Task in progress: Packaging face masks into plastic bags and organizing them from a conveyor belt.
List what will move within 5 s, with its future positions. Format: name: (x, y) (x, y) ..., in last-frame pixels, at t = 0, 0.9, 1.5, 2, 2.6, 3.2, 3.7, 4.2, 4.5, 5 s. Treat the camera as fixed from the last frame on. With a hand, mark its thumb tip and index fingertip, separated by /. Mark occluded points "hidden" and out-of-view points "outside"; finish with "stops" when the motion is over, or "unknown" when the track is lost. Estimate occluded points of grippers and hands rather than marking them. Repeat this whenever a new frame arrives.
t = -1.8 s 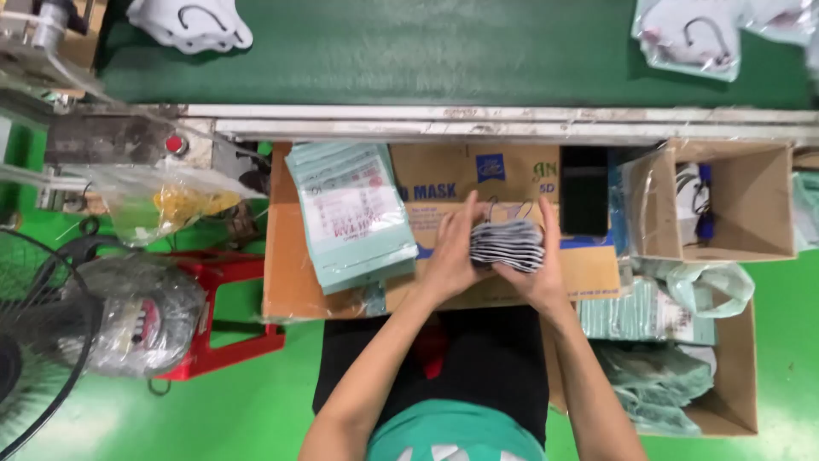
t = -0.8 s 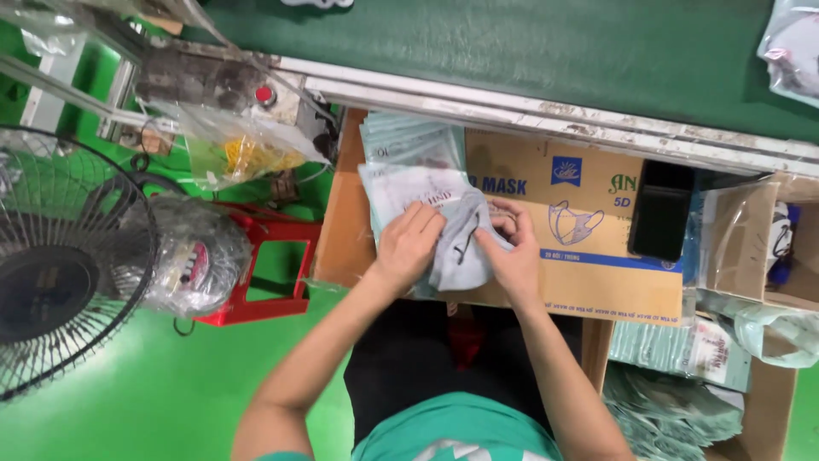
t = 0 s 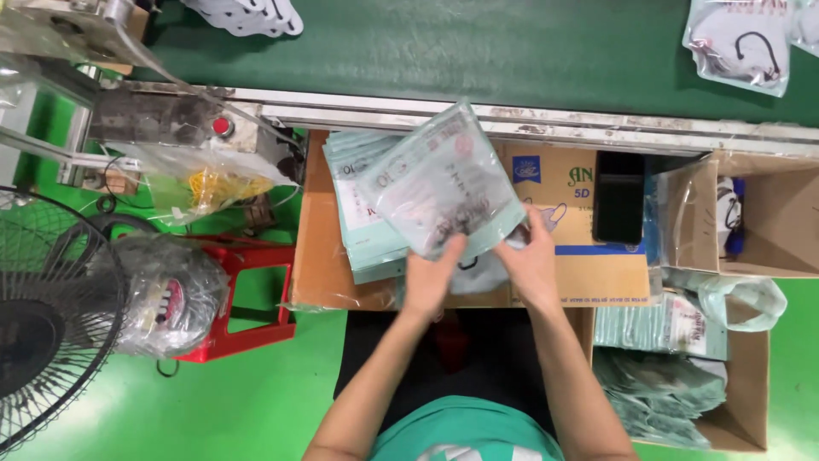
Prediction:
stack of grey face masks: (471, 239) (527, 235) (549, 273) (530, 288) outside outside outside outside hidden hidden
mint-green plastic mask bag: (442, 183) (525, 231) (559, 254) (547, 269) outside outside outside outside hidden hidden
stack of grey face masks: (247, 14) (247, 14) (247, 14) (247, 14) outside (578, 226) (537, 252) (533, 249) (533, 245) (433, 245)
mint-green plastic mask bag: (365, 211) (365, 211) (365, 211) (365, 211) (365, 211) (365, 211) (365, 211) (365, 211) (365, 211) (383, 199)
left hand: (460, 240)/(453, 223) (501, 244)/(503, 203) (487, 239)/(482, 240) (502, 257)/(499, 256) (360, 39)/outside (549, 256)/(576, 197) (534, 292)/(517, 204) (511, 270)/(513, 204) (500, 269)/(491, 215) (398, 227)/(398, 221)
right hand: (493, 236)/(509, 208) (533, 259)/(544, 241) (596, 239)/(600, 233) (541, 260)/(541, 248) (657, 210)/(639, 194) (557, 234)/(571, 206) (518, 273)/(568, 209) (508, 277)/(573, 213) (547, 247)/(545, 230) (462, 225)/(460, 209)

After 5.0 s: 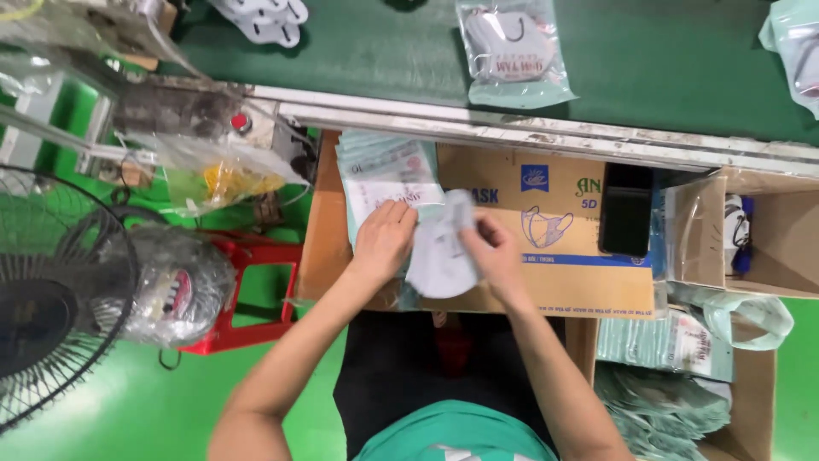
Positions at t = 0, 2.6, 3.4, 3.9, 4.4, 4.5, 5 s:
stack of grey face masks: (444, 247) (577, 330) (659, 217) hidden hidden hidden hidden
mint-green plastic mask bag: (397, 199) (507, 289) (665, 210) hidden hidden hidden hidden
pile of empty mint-green plastic bags: (389, 186) (389, 186) (389, 186) (388, 201) (385, 202) (381, 208) (392, 273)
right hand: (473, 228)/(472, 213) (558, 261)/(555, 246) (679, 234)/(659, 221) (422, 223)/(438, 186) (428, 224)/(443, 189) (428, 228)/(442, 189) (414, 251)/(407, 237)

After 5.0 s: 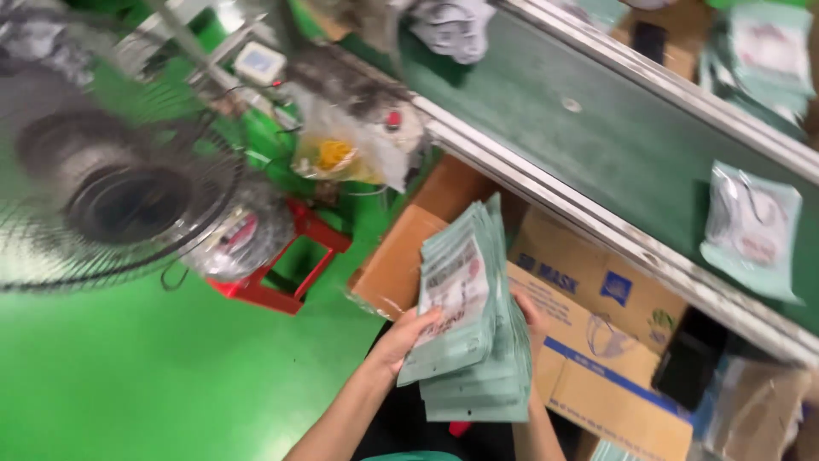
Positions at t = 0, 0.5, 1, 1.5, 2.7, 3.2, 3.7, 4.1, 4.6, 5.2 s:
pile of empty mint-green plastic bags: (471, 314) (394, 341) (374, 343) (480, 268) (507, 248) (517, 256) stops
stack of grey face masks: (450, 28) (450, 28) (450, 28) (450, 28) (450, 28) (548, 67) (644, 315) (633, 348) (633, 366) (639, 362)
mint-green plastic mask bag: hidden hidden hidden (480, 266) (501, 250) (512, 255) stops
left hand: (441, 309)/(457, 303) (377, 362)/(393, 343) (362, 373)/(376, 350) (450, 255)/(454, 242) (470, 222)/(448, 191) (558, 90)/(594, 65) (628, 330)/(669, 332) (594, 373)/(619, 293) (601, 381)/(631, 313) (587, 362)/(610, 329)
right hand: (494, 302)/(495, 287) (399, 147)/(401, 149) (346, 159)/(340, 148) (554, 282)/(533, 271) (535, 253)/(552, 237) (574, 285)/(571, 264) (633, 339)/(698, 309) (611, 366)/(701, 338) (593, 379)/(701, 355) (635, 365)/(638, 351)

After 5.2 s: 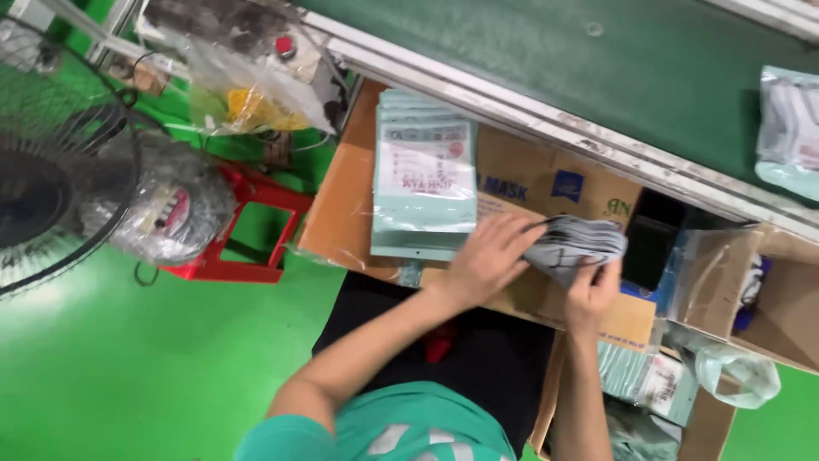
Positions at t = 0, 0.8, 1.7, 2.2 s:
stack of grey face masks: (575, 247) (465, 235) (485, 201) (515, 250)
mint-green plastic mask bag: (425, 174) (412, 180) (465, 173) (510, 248)
left hand: (522, 262)/(531, 221) (432, 217)/(439, 210) (468, 222)/(467, 212) (511, 252)/(524, 212)
right hand: (584, 252)/(585, 238) (485, 225)/(487, 212) (505, 243)/(499, 239) (522, 271)/(532, 255)

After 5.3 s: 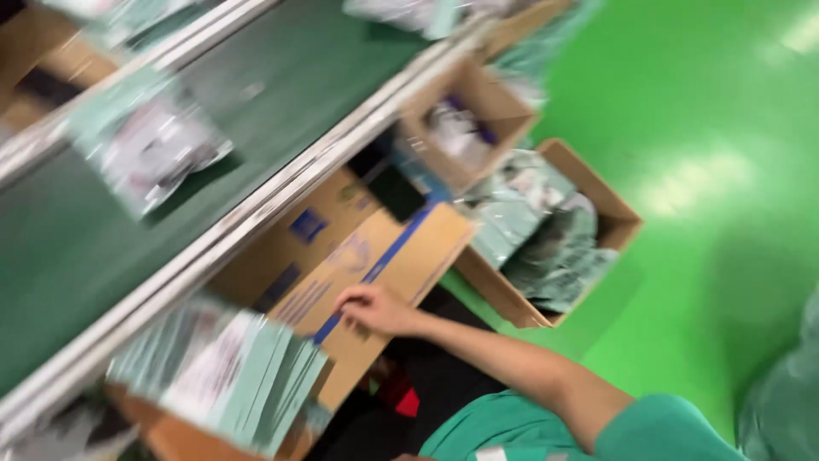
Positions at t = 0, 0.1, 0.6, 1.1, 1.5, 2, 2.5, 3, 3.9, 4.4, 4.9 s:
stack of grey face masks: hidden hidden outside outside outside (43, 256) (85, 234) (109, 213) (303, 284) (371, 298) (395, 285)
small bunch of loose grey masks: (457, 131) (457, 131) (457, 131) (457, 131) (457, 131) (457, 131) (457, 131) (457, 131) (457, 131) (471, 149) (472, 139)
right hand: (345, 309)/(336, 310) (348, 308)/(339, 309) (372, 301)/(363, 304) (380, 290)/(373, 291) (363, 305)/(354, 306) (243, 319)/(223, 320) (135, 219)/(128, 167) (114, 222)/(116, 162) (379, 169)/(365, 160) (490, 133)/(493, 124) (399, 260)/(389, 244)

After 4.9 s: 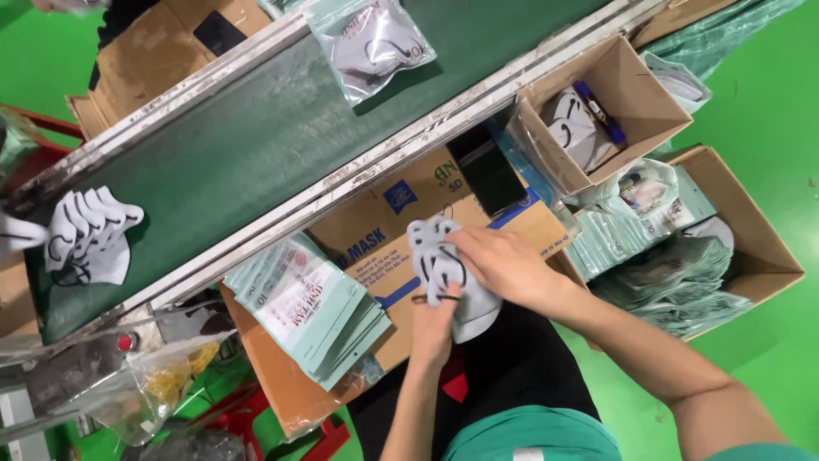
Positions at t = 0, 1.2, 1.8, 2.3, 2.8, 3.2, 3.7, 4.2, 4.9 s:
stack of grey face masks: (453, 278) (448, 281) (445, 280) (446, 271) (446, 273) (453, 275) (481, 252) (443, 245) (430, 256)
small bunch of loose grey masks: (575, 128) (593, 113) (620, 100) (600, 112) (622, 91) (589, 121) (584, 113) stops
left hand: (440, 278)/(446, 270) (442, 294)/(439, 282) (437, 293)/(434, 281) (435, 287)/(432, 275) (438, 286)/(437, 275) (442, 288)/(439, 276) (456, 280)/(434, 249) (446, 291)/(386, 244) (443, 269)/(399, 234)
right hand: (462, 252)/(454, 233) (545, 119)/(556, 104) (624, 96)/(628, 75) (562, 115)/(564, 101) (622, 74)/(636, 44) (578, 120)/(593, 93) (492, 270)/(487, 183) (455, 259)/(447, 189) (439, 283)/(438, 205)

